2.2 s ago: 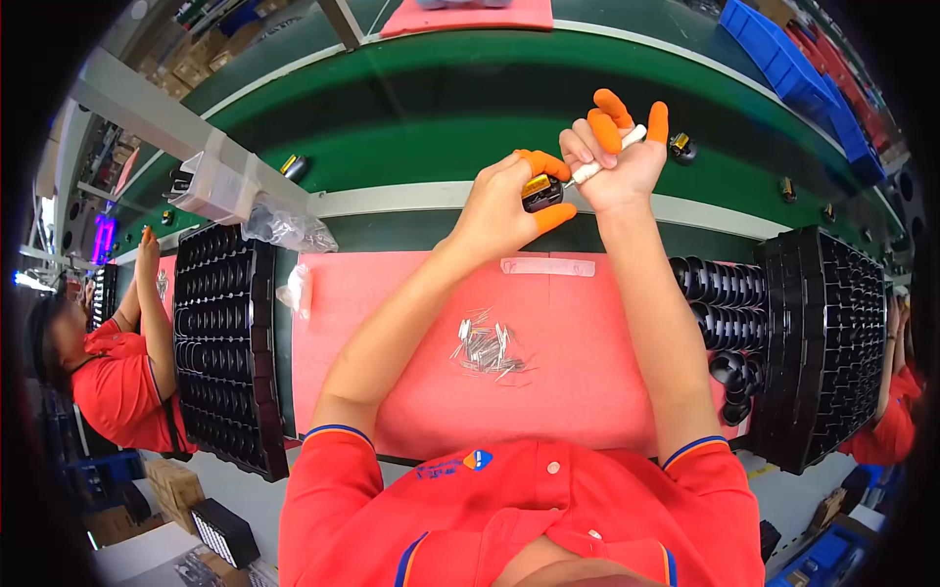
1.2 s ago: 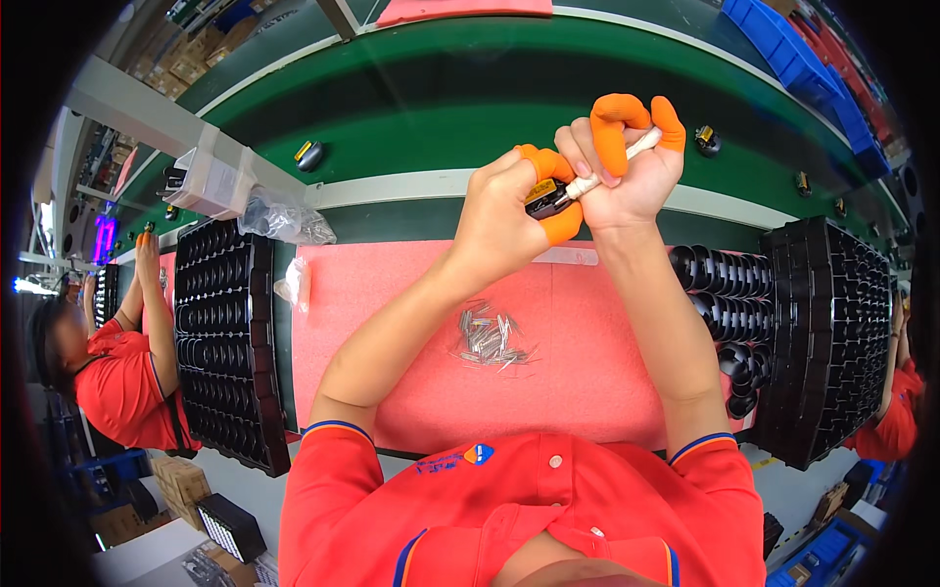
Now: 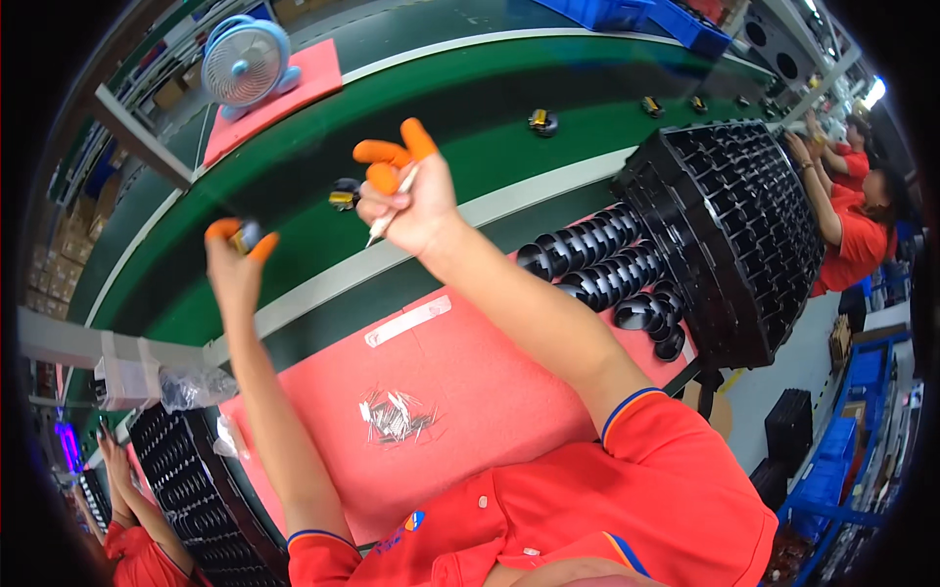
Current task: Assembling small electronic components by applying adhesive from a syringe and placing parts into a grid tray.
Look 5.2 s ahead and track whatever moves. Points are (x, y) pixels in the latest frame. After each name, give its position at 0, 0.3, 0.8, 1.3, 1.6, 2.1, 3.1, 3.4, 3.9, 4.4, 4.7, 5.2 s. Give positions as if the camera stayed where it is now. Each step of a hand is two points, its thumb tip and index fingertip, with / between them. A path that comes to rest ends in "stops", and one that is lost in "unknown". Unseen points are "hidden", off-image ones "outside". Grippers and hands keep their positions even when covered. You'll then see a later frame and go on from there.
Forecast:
white pen-shaped applicator tool: (392, 203) (422, 174) (424, 174) (402, 193) (402, 182) (327, 363) hidden hidden hidden hidden hidden hidden
black earbud case with yellow battery: (247, 235) (311, 260) (336, 267) (339, 271) (351, 235) (286, 244) (353, 209) stops
left hand: (271, 237)/(239, 225) (397, 244)/(378, 190) (406, 247)/(387, 220) (395, 254)/(376, 231) (379, 232)/(363, 204) (279, 237)/(256, 221) (178, 277)/(166, 301) (173, 292)/(167, 304) (194, 279)/(178, 289) (200, 284)/(180, 279) (201, 286)/(184, 280) (261, 229)/(234, 230)
right hand: (414, 123)/(363, 148) (470, 85)/(383, 112) (455, 89)/(393, 107) (431, 108)/(363, 136) (442, 102)/(381, 122) (347, 405)/(328, 379) (365, 402)/(346, 386) (356, 399)/(341, 387) (368, 403)/(347, 387) (356, 394)/(345, 386) (357, 402)/(341, 393) (342, 396)/(317, 384)

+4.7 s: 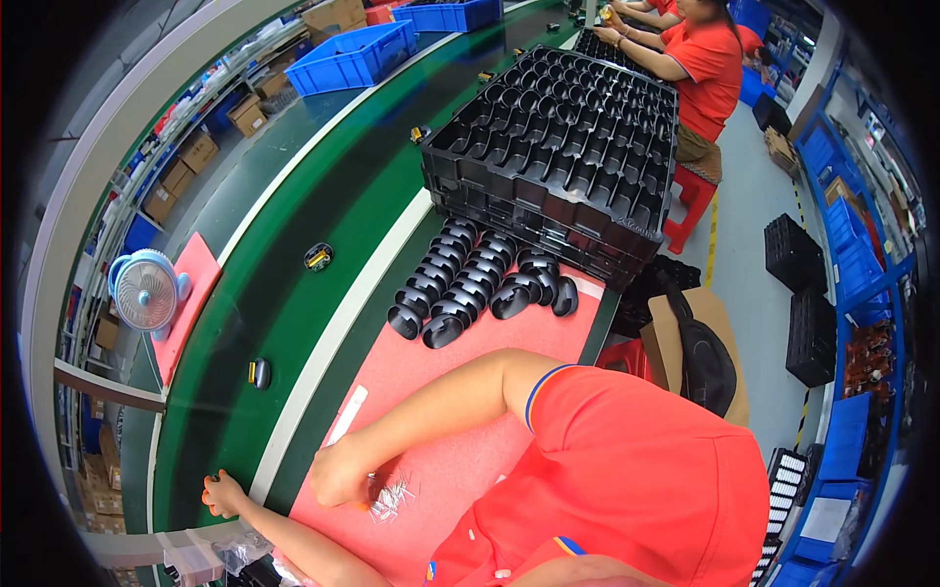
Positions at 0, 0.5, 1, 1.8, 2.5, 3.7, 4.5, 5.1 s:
white pen-shaped applicator tool: hidden hidden (269, 329) (274, 339) (276, 361) (340, 505) (326, 501) (330, 501)
black earbud case with yellow battery: hidden (210, 422) (273, 398) (290, 391) (292, 391) (235, 424) (238, 408) (238, 408)
left hand: (219, 478)/(204, 480) (227, 412)/(210, 423) (311, 373)/(281, 366) (305, 380)/(279, 372) (312, 382)/(291, 383) (243, 421)/(215, 423) (233, 416)/(211, 419) (231, 417)/(212, 422)
right hand: (363, 499)/(349, 498) (340, 499)/(320, 500) (256, 248)/(215, 313) (254, 258)/(222, 305) (259, 279)/(224, 341) (363, 497)/(353, 496) (338, 494)/(334, 489) (335, 497)/(332, 494)

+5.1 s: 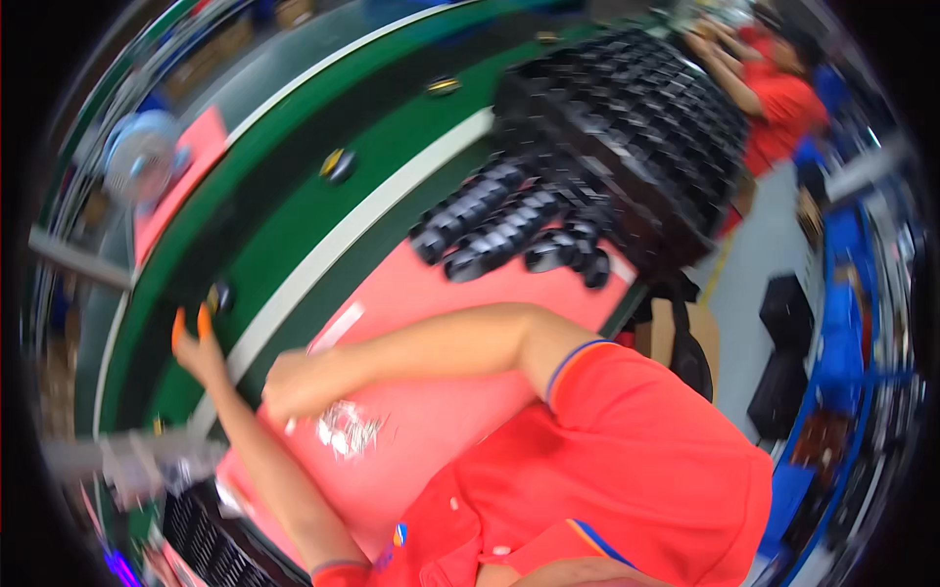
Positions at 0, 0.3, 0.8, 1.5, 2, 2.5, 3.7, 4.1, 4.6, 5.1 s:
white pen-shaped applicator tool: (291, 424) (287, 389) (301, 374) (312, 388) (276, 343) (280, 246) (281, 250) (285, 255) (281, 267) (303, 383)
black earbud case with yellow battery: hidden (156, 428) (156, 428) (155, 397) (156, 378) (147, 355) (264, 326) (277, 319) (176, 361) (211, 332)
black earbud case with yellow battery: hidden hidden hidden hidden hidden (151, 437) (151, 437) (151, 437) (151, 437) (155, 392)
left hand: (201, 309)/(180, 311) (210, 297)/(182, 302) (209, 303)/(184, 305) (175, 384)/(157, 381) (188, 344)/(172, 359) (199, 282)/(184, 265) (308, 303)/(277, 284) (310, 305)/(274, 285) (230, 302)/(198, 292) (189, 370)/(172, 353)
right hand: (297, 421)/(294, 416) (296, 381)/(287, 387) (303, 376)/(301, 371) (321, 386)/(314, 391) (270, 370)/(262, 373) (244, 215)/(225, 256) (297, 131)/(212, 207) (290, 134)/(216, 203) (254, 186)/(217, 225) (309, 386)/(288, 396)

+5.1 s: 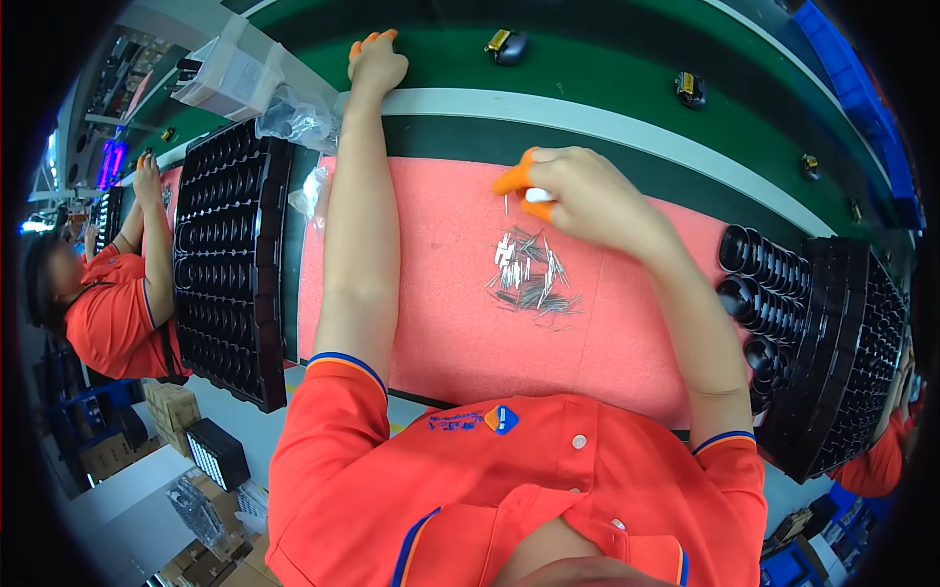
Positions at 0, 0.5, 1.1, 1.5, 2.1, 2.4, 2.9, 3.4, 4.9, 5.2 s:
white pen-shaped applicator tool: (539, 195) (525, 216) (746, 139) (757, 155) (735, 136) (553, 212) (544, 213) (530, 251) (548, 220) (563, 209)
black earbud case with yellow battery: (410, 25) (484, 8) (667, 140) (673, 159) (632, 99) (447, 25) (448, 29) hidden hidden (602, 63)
left hand: (395, 57)/(394, 30) (511, 20)/outside (668, 152)/(673, 130) (670, 161)/(682, 139) (644, 111)/(636, 77) (470, 34)/(442, 13) (473, 37)/(437, 15) (467, 26)/(428, 11) (454, 30)/(426, 15) (456, 31)/(430, 14)
right hand: (540, 203)/(510, 186) (538, 217)/(514, 207) (821, 108)/(786, 71) (835, 132)/(813, 97) (809, 100)/(748, 66) (549, 216)/(531, 201) (555, 223)/(541, 211) (515, 266)/(510, 280) (500, 213)/(485, 227) (516, 203)/(502, 216)

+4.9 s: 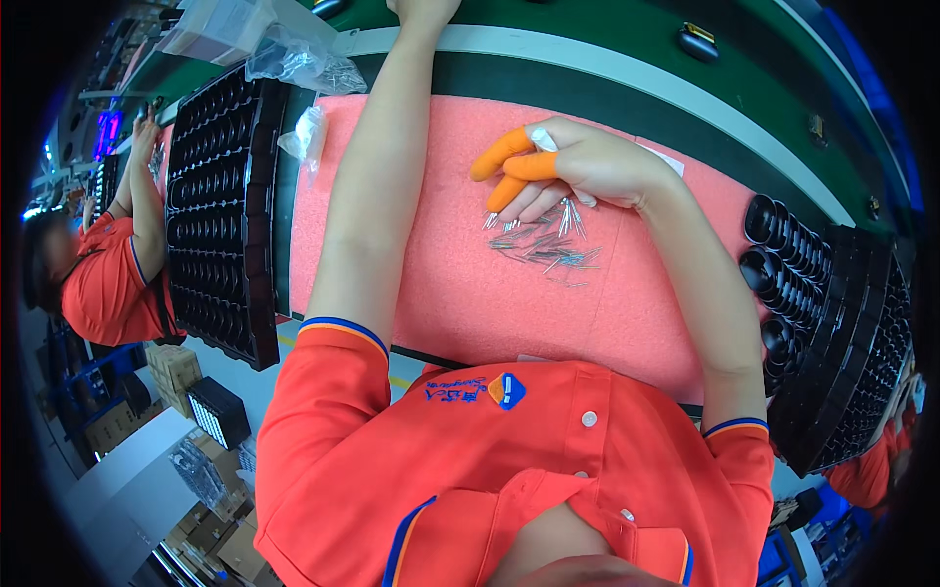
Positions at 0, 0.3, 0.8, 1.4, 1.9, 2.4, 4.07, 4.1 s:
white pen-shaped applicator tool: (562, 166) (579, 156) (592, 135) (596, 134) (781, 90) (790, 102) (508, 131) (516, 127)
black earbud case with yellow battery: (329, 6) (329, 6) hidden hidden (689, 67) (720, 98) outside outside
left hand: outside outside outside outside (683, 99)/(691, 66) (696, 113)/(702, 80) outside outside
right hand: (509, 155)/(491, 171) (527, 146)/(511, 161) (542, 111)/(510, 123) (541, 108)/(517, 117) (845, 68)/(800, 19) (858, 90)/(833, 53) (524, 149)/(520, 136) (520, 150)/(516, 140)

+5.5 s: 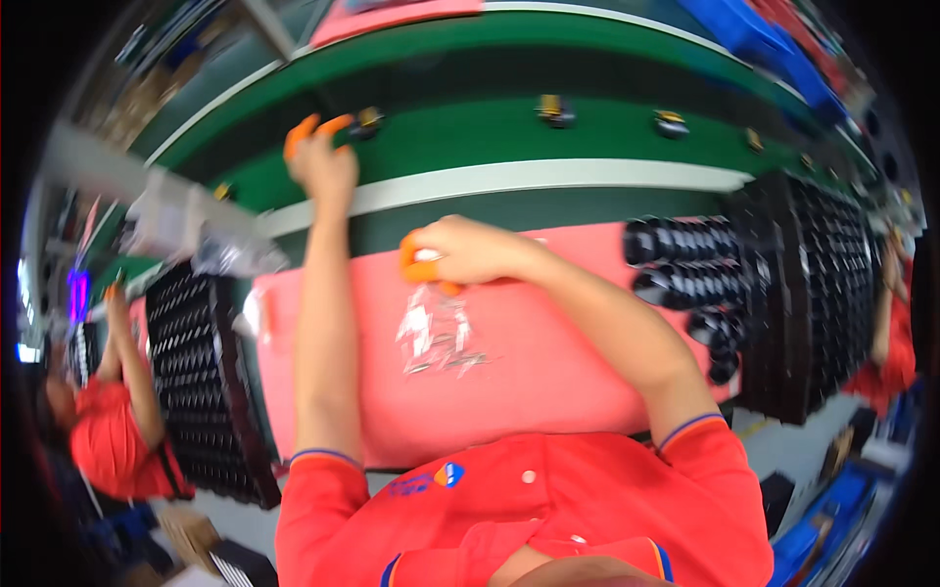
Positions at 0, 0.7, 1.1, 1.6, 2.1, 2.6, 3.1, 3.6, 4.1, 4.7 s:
white pen-shaped applicator tool: (427, 255) (436, 253) (434, 253) (434, 254) (434, 253) (432, 254) (436, 256) (540, 153) (801, 157) (780, 148)
black earbud case with yellow battery: (223, 191) (223, 191) (223, 191) (223, 191) (223, 191) (255, 179) (305, 132) (483, 138) (483, 138) (613, 80)
left hand: (334, 150)/(342, 118) (325, 163)/(321, 145) (325, 162)/(321, 141) (373, 152)/(373, 129) (324, 157)/(317, 138) (290, 162)/(252, 171) (287, 138)/(290, 128) (423, 118)/(436, 109) (607, 149)/(607, 106) (578, 90)/(576, 63)
right hand: (418, 274)/(419, 274) (426, 269)/(420, 272) (418, 271)/(420, 271) (418, 272)/(420, 272) (419, 272)/(421, 272) (419, 273)/(420, 272) (420, 275)/(419, 273) (545, 75)/(475, 93) (864, 149)/(850, 106) (848, 123)/(835, 70)

